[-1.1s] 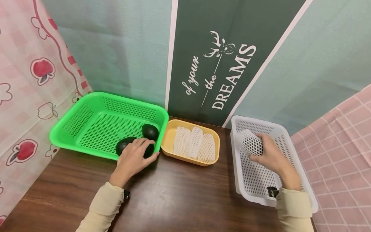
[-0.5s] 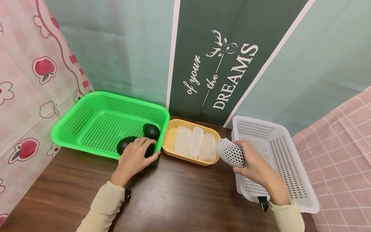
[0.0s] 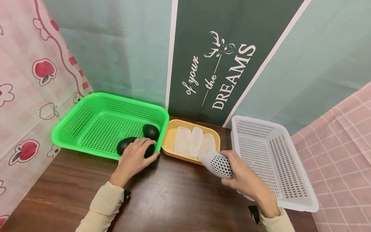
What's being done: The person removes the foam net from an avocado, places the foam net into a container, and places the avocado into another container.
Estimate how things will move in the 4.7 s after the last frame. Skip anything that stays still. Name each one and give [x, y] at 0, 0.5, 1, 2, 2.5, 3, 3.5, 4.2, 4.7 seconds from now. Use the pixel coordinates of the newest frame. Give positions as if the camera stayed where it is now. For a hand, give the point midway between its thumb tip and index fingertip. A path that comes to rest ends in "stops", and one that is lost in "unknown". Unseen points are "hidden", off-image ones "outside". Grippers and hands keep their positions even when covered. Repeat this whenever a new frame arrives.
dark green avocado: [221, 166] [210, 175] [198, 181] [193, 181] [197, 183] [196, 183] [190, 184] [184, 182] [180, 177]
white foam net: [217, 164] [206, 173] [194, 180] [190, 180] [195, 181] [195, 182] [194, 183] [194, 182] [197, 180]
left hand: [160, 150] [162, 153] [172, 163] [181, 175] [188, 178] [191, 180] [190, 184] [190, 184] [187, 178]
right hand: [226, 167] [214, 177] [202, 184] [199, 184] [203, 186] [202, 187] [201, 187] [203, 185] [207, 182]

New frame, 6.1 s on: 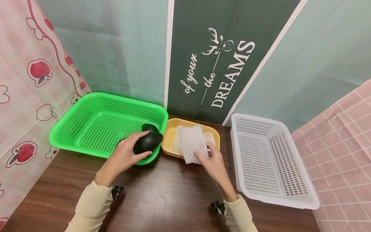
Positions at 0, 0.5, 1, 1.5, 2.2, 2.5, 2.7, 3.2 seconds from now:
dark green avocado: [148, 142] [137, 132] [131, 131] [131, 131] [132, 132] [133, 131] stops
white foam net: [192, 144] [189, 135] [177, 133] [173, 132] stops
left hand: [151, 143] [138, 132] [133, 130] [132, 130] [132, 129] [133, 129] stops
right hand: [200, 150] [197, 141] [186, 137] [178, 140] [173, 145] [177, 143] [180, 144] [183, 149]

